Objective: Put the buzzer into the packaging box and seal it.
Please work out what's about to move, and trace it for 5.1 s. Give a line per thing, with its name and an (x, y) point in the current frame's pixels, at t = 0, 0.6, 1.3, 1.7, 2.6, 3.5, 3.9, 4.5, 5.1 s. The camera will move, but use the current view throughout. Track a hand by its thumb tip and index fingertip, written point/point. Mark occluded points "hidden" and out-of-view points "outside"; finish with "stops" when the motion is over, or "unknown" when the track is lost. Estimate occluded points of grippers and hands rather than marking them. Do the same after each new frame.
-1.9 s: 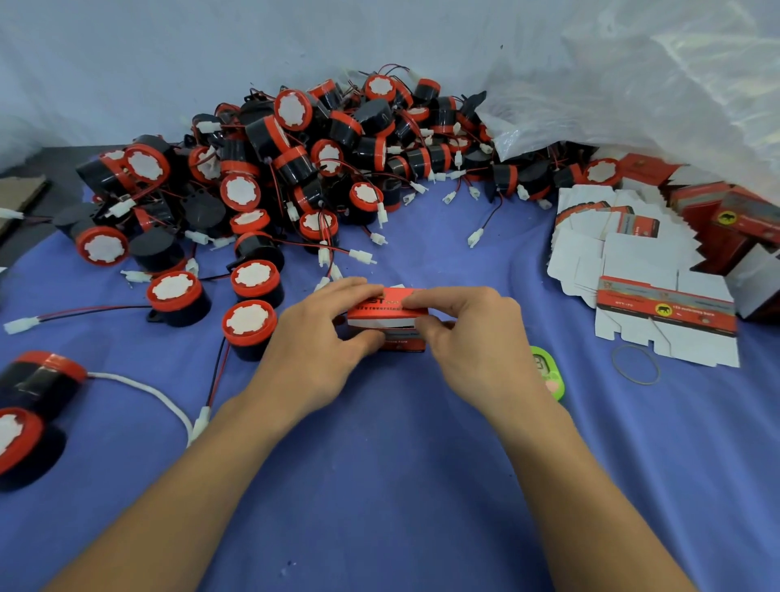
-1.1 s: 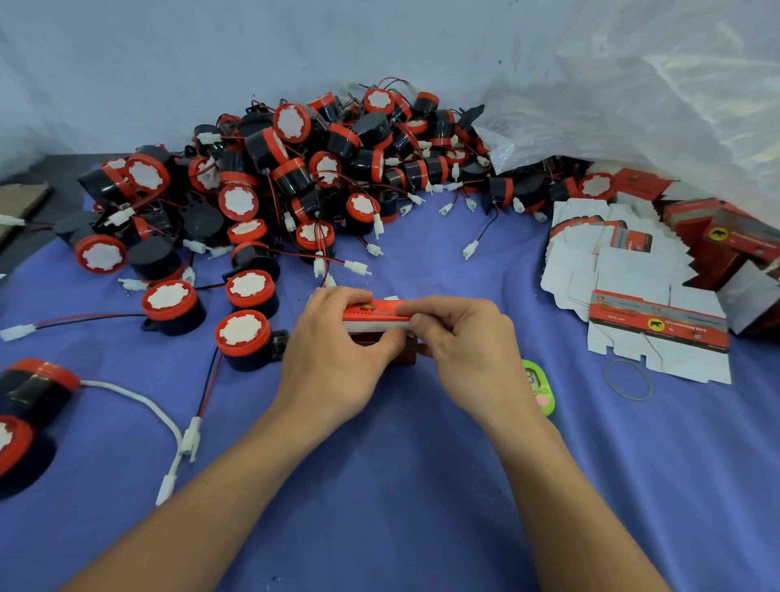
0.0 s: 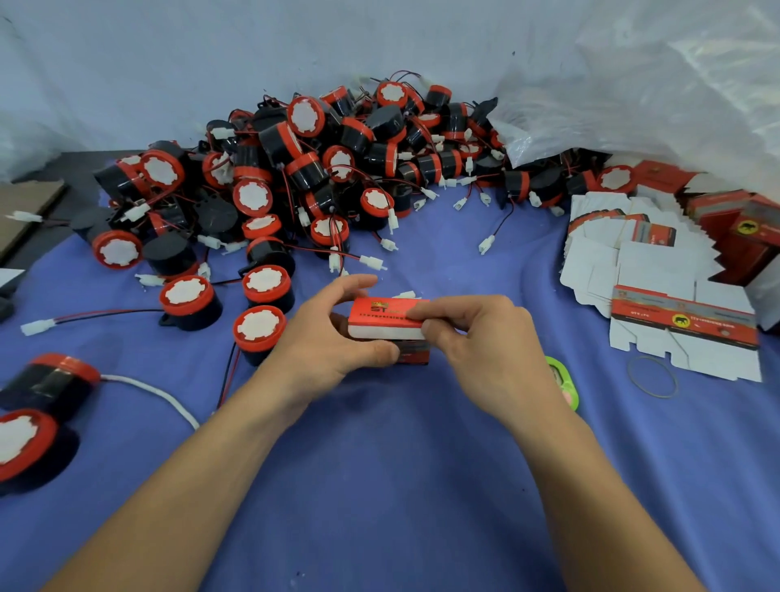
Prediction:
left hand: (396, 352)/(381, 282) (377, 326)/(385, 313) (370, 344)/(389, 306) (394, 344)/(382, 272) (354, 280)/(349, 337) (386, 332)/(383, 294) (391, 338)/(393, 298) (390, 335)/(396, 304) (399, 332)/(394, 302)
right hand: (432, 318)/(409, 310) (427, 321)/(408, 312) (434, 321)/(411, 315) (433, 309)/(412, 304) (410, 342)/(392, 295) (419, 328)/(393, 327) (411, 334)/(415, 339) (407, 337)/(430, 336) (419, 326)/(431, 308)

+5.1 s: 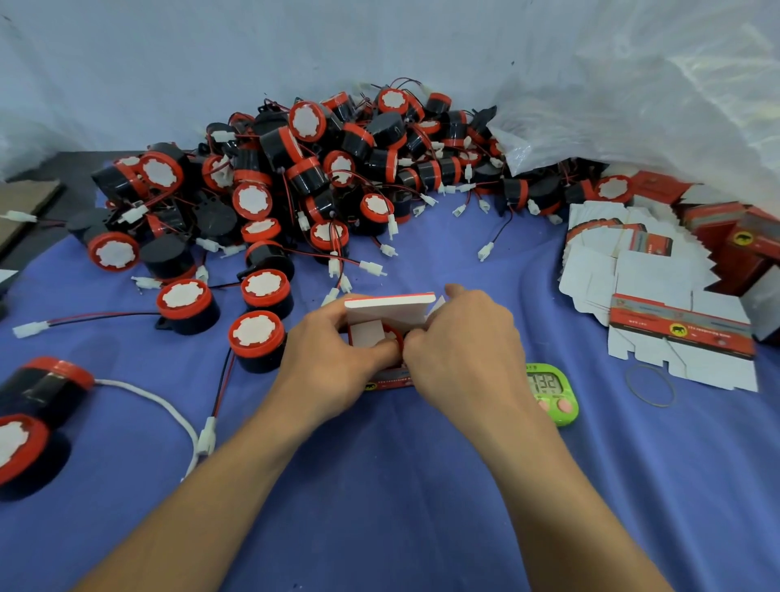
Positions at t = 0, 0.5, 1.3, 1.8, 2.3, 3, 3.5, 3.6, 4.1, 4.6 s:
red and black buzzer: (391, 342) (391, 337) (392, 340) (393, 344) (394, 344) (394, 342) (391, 342) (385, 340) (375, 342) hidden
left hand: (400, 338)/(396, 308) (395, 338)/(392, 310) (391, 340)/(389, 309) (397, 345)/(396, 308) (398, 340)/(392, 305) (396, 339)/(394, 313) (407, 338)/(398, 318) (419, 334)/(398, 313) (420, 347)/(376, 306) (395, 333)/(373, 307)
right hand: (420, 332)/(432, 315) (409, 337)/(433, 335) (393, 341)/(435, 354) (420, 313)/(427, 315) (432, 317)/(438, 312) (428, 326)/(431, 301) (436, 337)/(413, 305) (426, 337)/(398, 316) (414, 351)/(395, 323) (414, 353)/(391, 322)

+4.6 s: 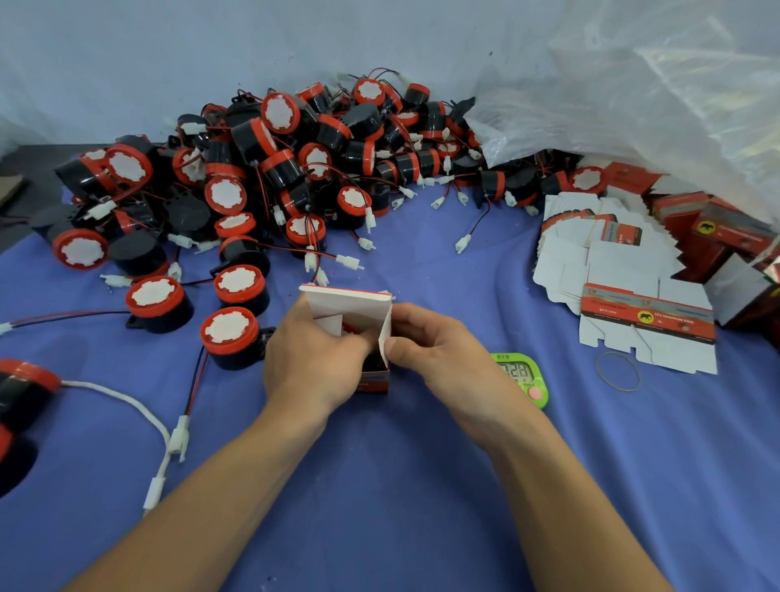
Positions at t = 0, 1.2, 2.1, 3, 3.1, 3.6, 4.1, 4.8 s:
red printed cardboard box: (357, 342) (373, 343) (374, 351) (374, 352) (374, 353) (373, 352) (372, 356) (354, 346)
left hand: (371, 326)/(349, 300) (380, 299)/(383, 300) (338, 357)/(383, 320) (355, 377)/(381, 315) (359, 373)/(387, 317) (365, 368)/(381, 322) (363, 350)/(377, 318) (337, 353)/(348, 324)
right hand: (390, 345)/(366, 315) (382, 339)/(374, 310) (402, 336)/(368, 322) (399, 359)/(375, 326) (399, 357)/(377, 327) (396, 347)/(376, 331) (388, 348)/(375, 334) (356, 344)/(351, 323)

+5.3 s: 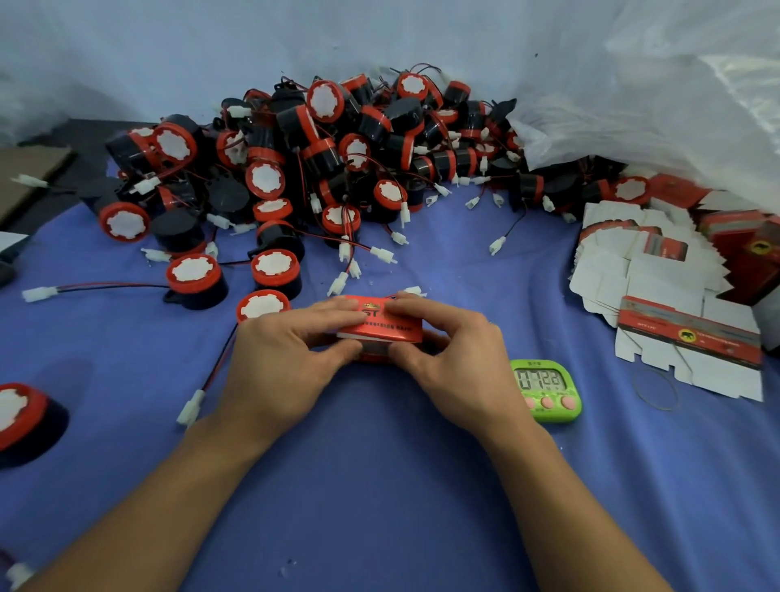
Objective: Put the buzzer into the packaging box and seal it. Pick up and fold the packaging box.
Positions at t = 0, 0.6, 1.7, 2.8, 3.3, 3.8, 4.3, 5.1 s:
red printed cardboard box: (380, 328) (385, 329) (563, 331) (773, 400) stops
red and white folding cardboard box: (689, 331) (689, 331) (689, 331) (669, 317) (560, 223) (386, 270) (395, 284) (386, 254)
left hand: (357, 344)/(369, 306) (362, 337)/(368, 326) (602, 316)/(579, 286) (641, 331)/(638, 294) (605, 307)/(625, 198) (370, 253)/(387, 237) (399, 267)/(387, 231) (379, 234)/(374, 160)
right hand: (394, 344)/(388, 304) (400, 325)/(383, 306) (568, 391)/(589, 310) (642, 345)/(649, 317) (644, 222)/(636, 199) (343, 342)/(380, 225) (362, 349)/(384, 232) (385, 318)/(383, 261)

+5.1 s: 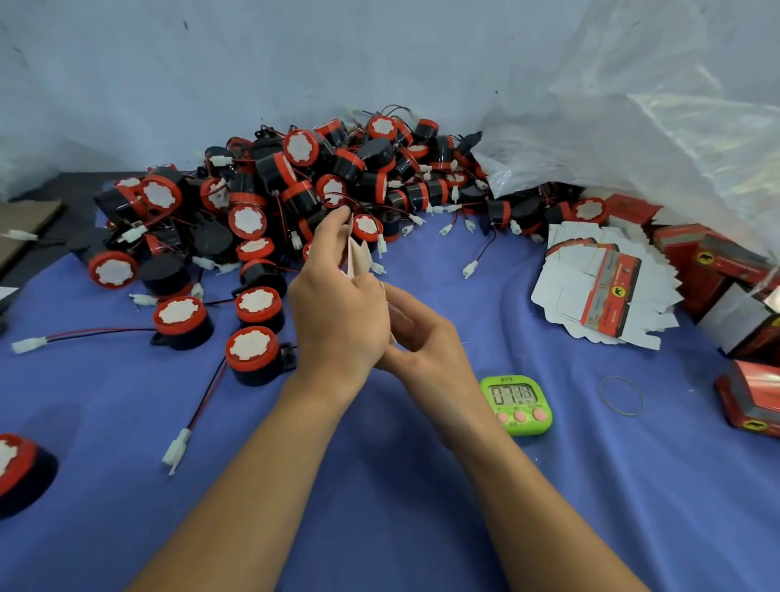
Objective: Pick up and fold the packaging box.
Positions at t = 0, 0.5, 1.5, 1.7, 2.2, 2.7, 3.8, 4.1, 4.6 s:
red and white folding cardboard box: (360, 287) (343, 298) (381, 310) (374, 310) (377, 318) (369, 317) (351, 321) (378, 327) (374, 329)
left hand: (351, 269)/(342, 203) (306, 306)/(348, 232) (386, 293)/(359, 295) (374, 288)/(355, 292) (344, 267)/(355, 289) (344, 289)/(363, 296) (321, 326)/(342, 273) (375, 320)/(388, 274) (357, 326)/(386, 300)
right hand: (360, 346)/(356, 293) (358, 334)/(372, 267) (433, 277)/(417, 287) (399, 299)/(401, 302) (415, 289)/(400, 317) (394, 298)/(385, 314) (380, 301)/(365, 287) (396, 319)/(387, 308) (402, 317)/(384, 305)

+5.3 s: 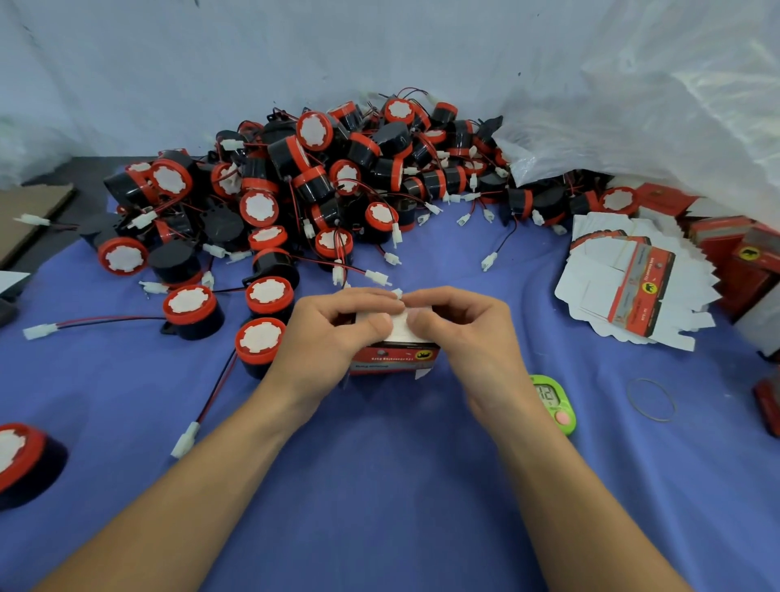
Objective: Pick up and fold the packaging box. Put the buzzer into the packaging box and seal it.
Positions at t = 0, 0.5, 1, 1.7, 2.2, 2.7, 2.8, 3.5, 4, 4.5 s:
red and white folding cardboard box: (392, 336) (389, 336) (422, 308) (379, 331) (370, 336) stops
red and black buzzer with wire: (261, 345) (261, 345) (261, 345) (261, 345) (268, 346) (166, 152) (264, 203) (410, 285) (392, 300) (395, 296)
left hand: (386, 320)/(399, 304) (366, 296)/(387, 288) (370, 275)/(377, 252) (339, 320)/(349, 278) (266, 358)/(294, 314) (232, 160)/(188, 120) (318, 218)/(295, 175) (412, 315)/(402, 259) (390, 338)/(404, 261) (353, 311)/(349, 249)
right hand: (410, 317)/(403, 306) (417, 295)/(397, 294) (430, 316)/(413, 286) (419, 372)/(392, 352) (399, 338)/(385, 330) (395, 332)/(382, 301) (394, 327)/(386, 295) (440, 285)/(414, 293) (423, 321)/(420, 286) (390, 324)/(401, 275)

